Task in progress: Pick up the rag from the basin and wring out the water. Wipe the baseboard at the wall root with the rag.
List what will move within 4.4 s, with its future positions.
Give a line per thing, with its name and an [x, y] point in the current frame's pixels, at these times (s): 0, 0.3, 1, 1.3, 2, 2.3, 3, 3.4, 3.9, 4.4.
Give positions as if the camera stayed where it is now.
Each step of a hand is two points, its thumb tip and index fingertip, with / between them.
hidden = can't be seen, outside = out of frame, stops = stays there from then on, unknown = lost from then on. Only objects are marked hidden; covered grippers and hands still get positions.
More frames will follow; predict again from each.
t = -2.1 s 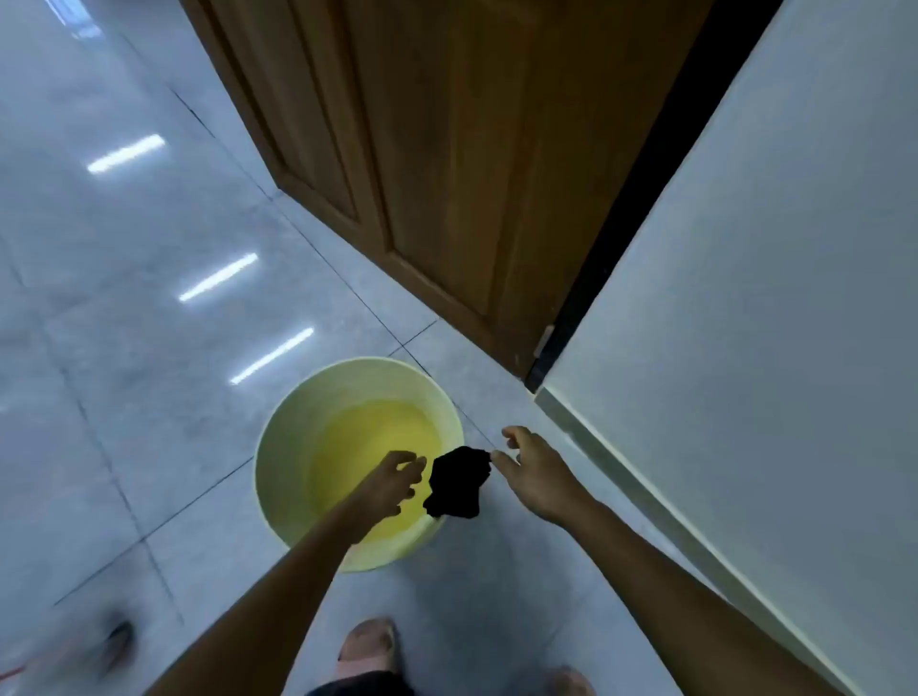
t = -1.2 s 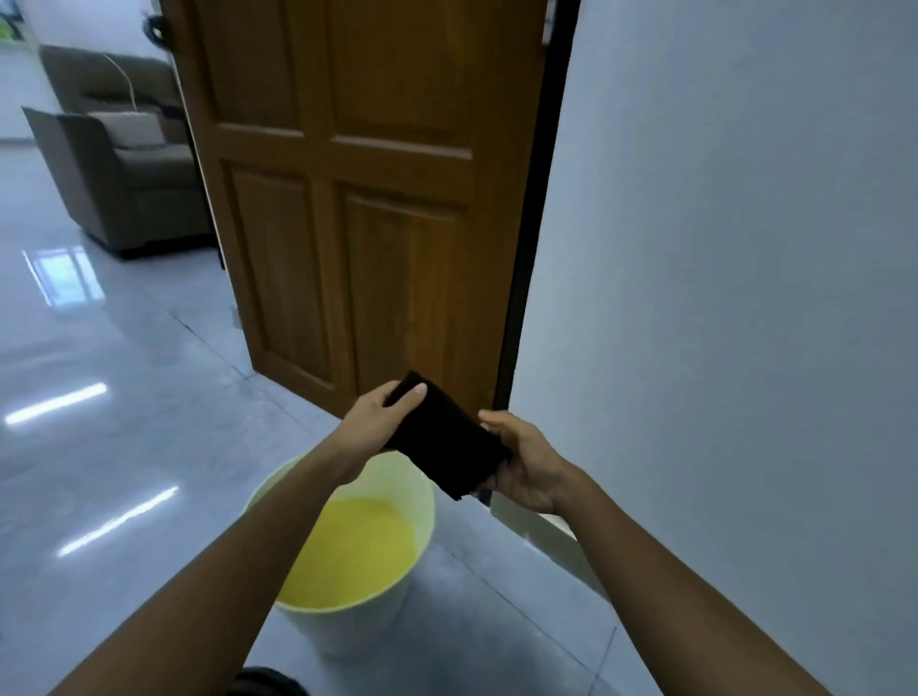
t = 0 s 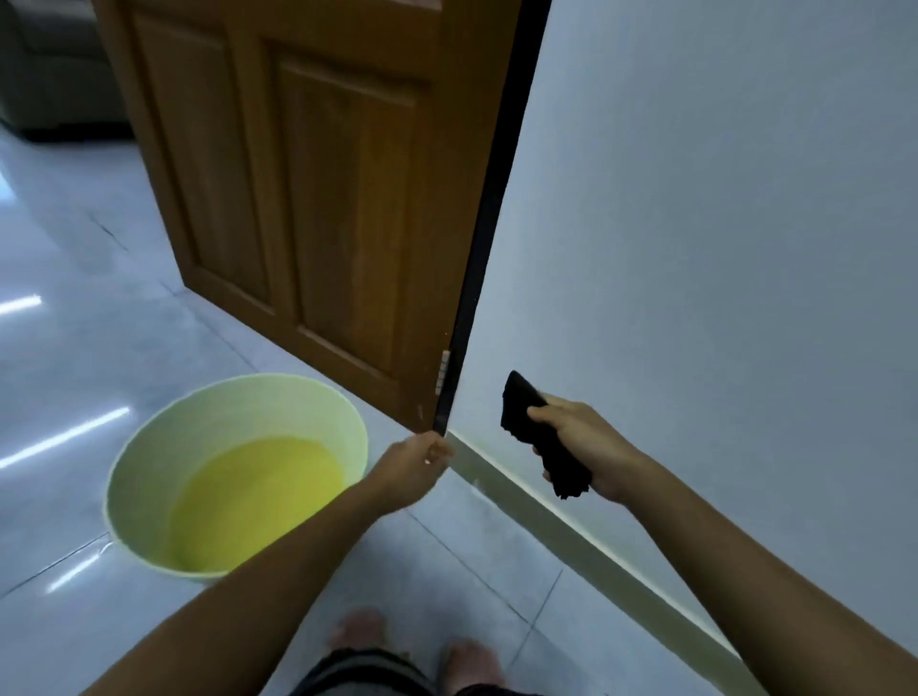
black rag: [544, 436] [476, 470] [469, 450] [487, 469] [492, 481] [470, 446] [473, 448] [514, 492] [466, 442] [525, 494]
left hand: [446, 453]/[450, 450] [427, 535]/[425, 512] [434, 548]/[419, 516] [435, 549]/[418, 517] [435, 548]/[420, 512] [435, 548]/[421, 511] [436, 548]/[422, 509] [437, 549]/[421, 513] [437, 550]/[421, 512] [454, 564]/[448, 527]
right hand: [535, 408]/[516, 393] [480, 479]/[480, 458] [461, 472]/[445, 451] [483, 492]/[460, 471] [492, 502]/[478, 483] [459, 471]/[442, 450] [461, 479]/[446, 458] [504, 516]/[478, 494] [453, 477]/[435, 449] [510, 521]/[489, 495]

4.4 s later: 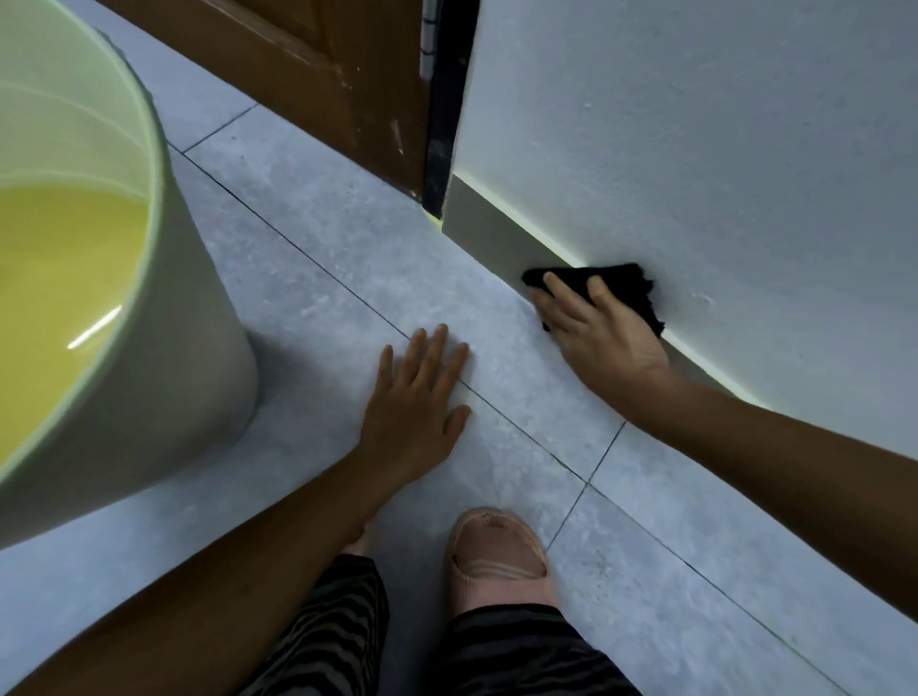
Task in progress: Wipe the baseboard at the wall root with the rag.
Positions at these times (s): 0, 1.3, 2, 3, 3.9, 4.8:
black rag: [600, 296] [671, 368] [662, 360] [706, 373] [690, 368] [772, 434]
left hand: [470, 406]/[459, 346] [527, 445]/[517, 369] [533, 449]/[511, 375] [578, 491]/[570, 420] [575, 487]/[567, 422] [632, 516]/[625, 437]
right hand: [567, 340]/[531, 296] [646, 407]/[612, 364] [634, 394]/[595, 349] [664, 411]/[627, 364] [659, 408]/[619, 361] [722, 465]/[688, 411]

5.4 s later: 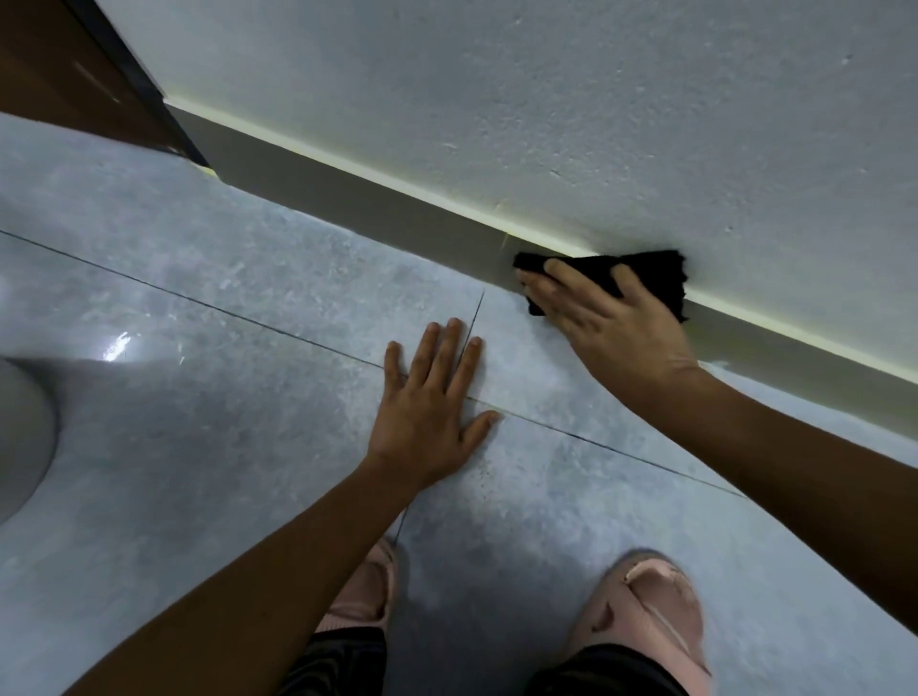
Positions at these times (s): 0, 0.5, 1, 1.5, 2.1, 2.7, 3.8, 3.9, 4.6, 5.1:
black rag: [608, 281] [562, 266] [588, 271] [687, 321] [703, 335] [692, 325] [773, 342] [735, 332] [780, 349] [896, 398]
left hand: [494, 406]/[468, 336] [492, 402]/[468, 337] [517, 416]/[497, 347] [556, 425]/[537, 356] [601, 432]/[582, 361] [607, 433]/[578, 353] [652, 469]/[641, 390] [661, 479]/[646, 402] [651, 479]/[634, 401] [653, 481]/[638, 403]
right hand: [574, 319]/[526, 274] [535, 313]/[483, 270] [560, 318]/[509, 277] [656, 358]/[601, 321] [681, 376]/[626, 337] [665, 375]/[612, 331] [726, 385]/[677, 339] [699, 379]/[648, 339] [748, 391]/[691, 346] [853, 434]/[786, 386]

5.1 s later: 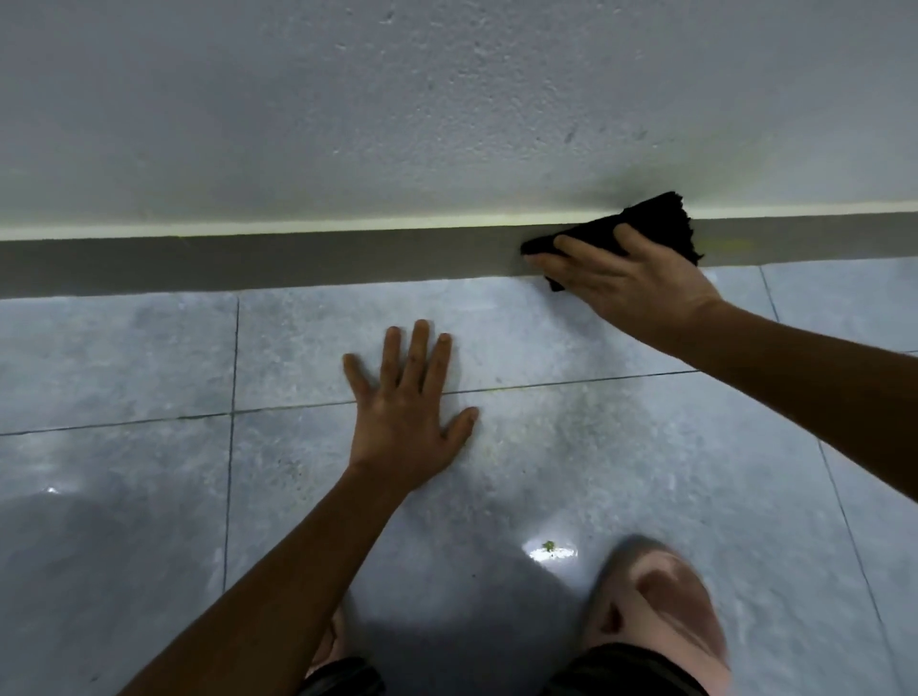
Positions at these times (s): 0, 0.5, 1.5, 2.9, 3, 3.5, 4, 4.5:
black rag: [620, 238] [603, 246] [652, 261] [778, 242] [770, 251] [781, 240] [822, 295] [760, 304]
left hand: [471, 405]/[438, 340] [508, 391]/[484, 325] [556, 383]/[535, 314] [621, 391]/[601, 317] [623, 391]/[600, 316] [627, 384]/[604, 312] [618, 394]/[601, 318] [623, 394]/[601, 318]
right hand: [608, 285]/[539, 267] [594, 289]/[532, 281] [678, 257]/[696, 245] [837, 225]/[827, 220] [812, 243]/[835, 230] [812, 242]/[841, 214] [853, 277]/[820, 268] [723, 292]/[753, 263]

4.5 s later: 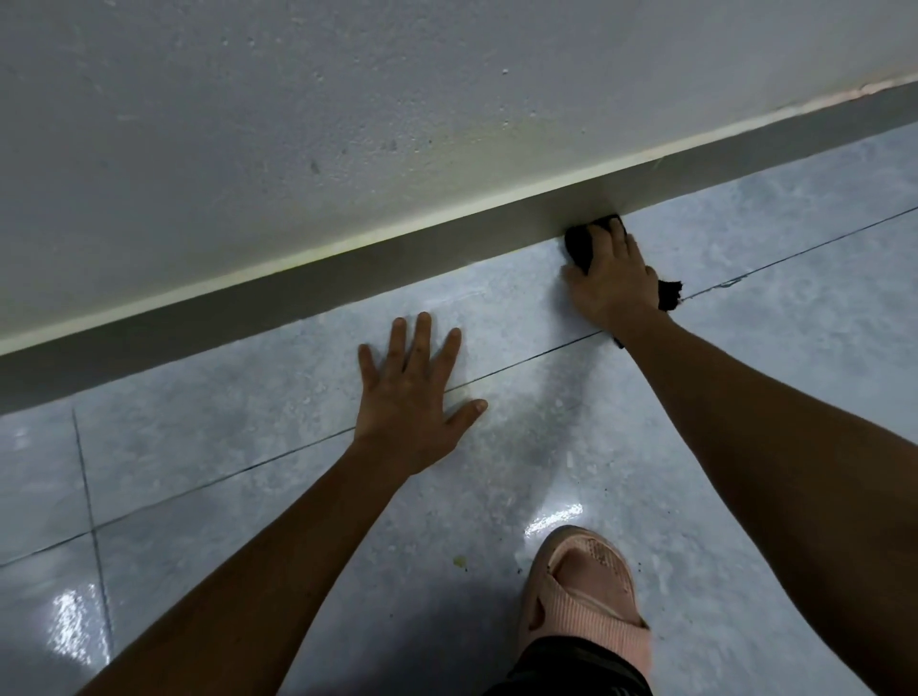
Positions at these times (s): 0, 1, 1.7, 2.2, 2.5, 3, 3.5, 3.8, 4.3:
black rag: [608, 264] [576, 278] [560, 280] [483, 308] [551, 263] [610, 242] [552, 262] [579, 261] [517, 287]
left hand: [482, 398]/[452, 324] [467, 397]/[446, 328] [428, 408]/[406, 346] [423, 419]/[400, 357] [424, 420]/[399, 356] [423, 420]/[400, 352] [417, 423]/[394, 357] [371, 427]/[334, 368] [305, 449]/[267, 390]
right hand: [570, 262]/[594, 225] [559, 279]/[570, 233] [550, 290]/[547, 238] [477, 321]/[449, 271] [578, 289]/[528, 260] [560, 243]/[640, 215] [509, 284]/[567, 236] [537, 259]/[593, 229] [499, 312]/[509, 268]

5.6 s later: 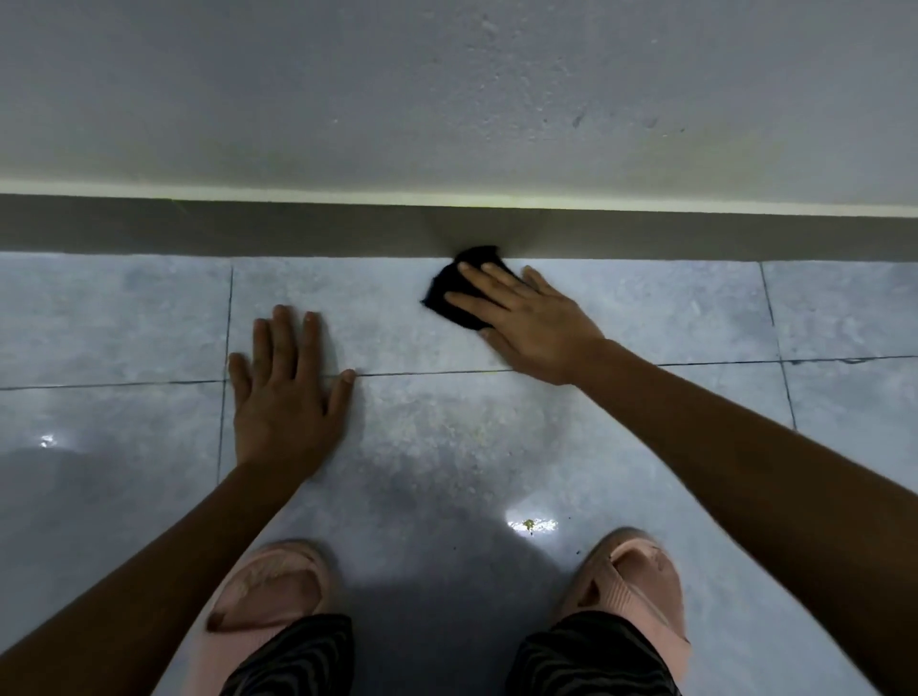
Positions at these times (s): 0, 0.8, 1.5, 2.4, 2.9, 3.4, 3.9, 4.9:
black rag: [473, 293] [420, 295] [298, 293] [142, 289] [110, 291] outside outside [146, 283]
left hand: [350, 370]/[306, 312] [213, 363]/[150, 322] [125, 374]/[66, 343] outside outside outside outside [108, 367]/[57, 330]
right hand: [484, 327]/[455, 292] [444, 320]/[400, 290] [317, 323]/[272, 283] [164, 321]/[99, 269] [141, 326]/[72, 280] [13, 322]/outside [24, 318]/outside [170, 326]/[115, 273]

